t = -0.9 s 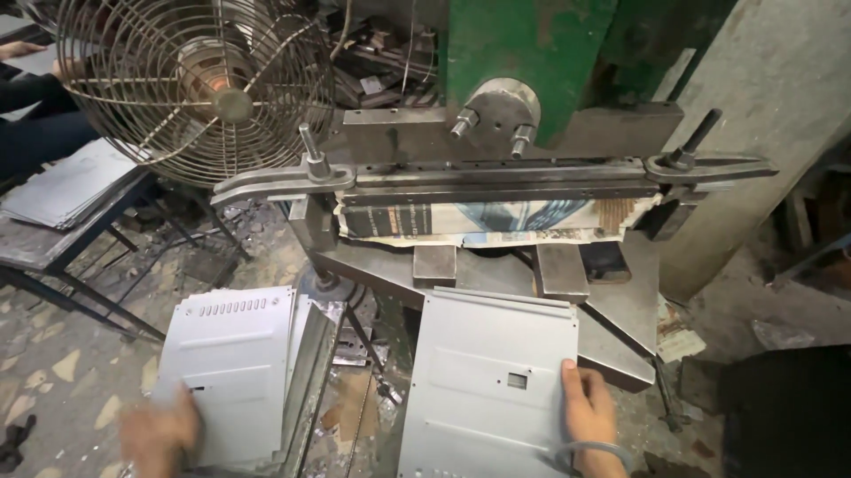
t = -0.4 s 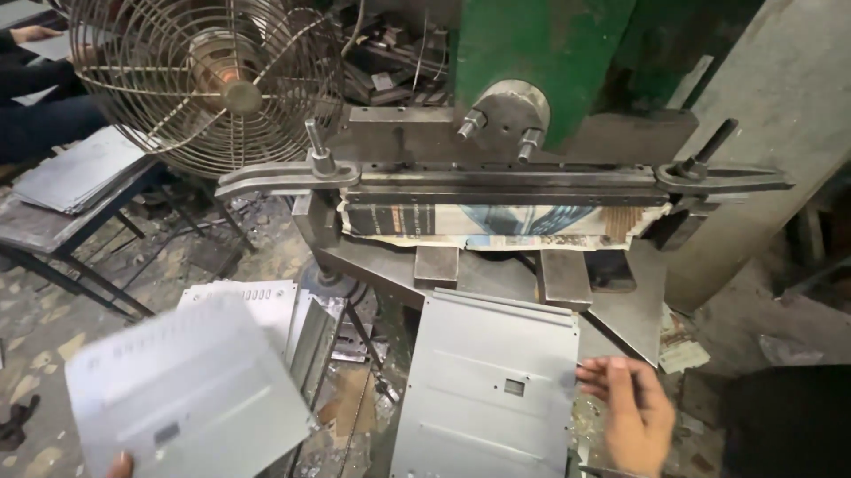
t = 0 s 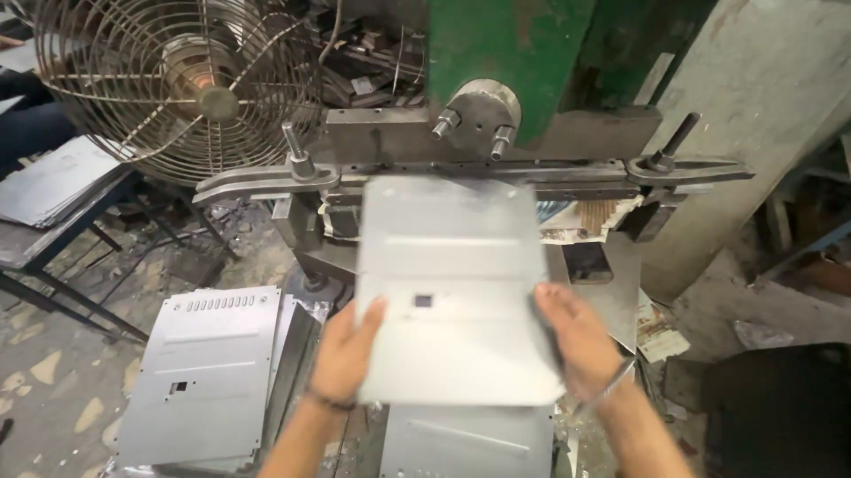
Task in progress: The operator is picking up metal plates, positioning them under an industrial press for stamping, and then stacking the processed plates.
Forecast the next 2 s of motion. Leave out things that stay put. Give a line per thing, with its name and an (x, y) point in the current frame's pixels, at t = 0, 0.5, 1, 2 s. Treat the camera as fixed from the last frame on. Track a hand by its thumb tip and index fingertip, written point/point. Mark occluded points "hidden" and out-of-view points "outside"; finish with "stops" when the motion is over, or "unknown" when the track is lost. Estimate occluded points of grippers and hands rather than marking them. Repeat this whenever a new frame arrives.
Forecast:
grey metal plate with vent slots and square hole: (455, 289) (500, 266) stops
left hand: (376, 305)/(391, 298) (435, 267)/(446, 275) (436, 268)/(446, 275) (423, 256)/(412, 252)
right hand: (544, 284)/(522, 299) (571, 262)/(572, 272) (570, 263)/(567, 270) (556, 242)/(547, 252)

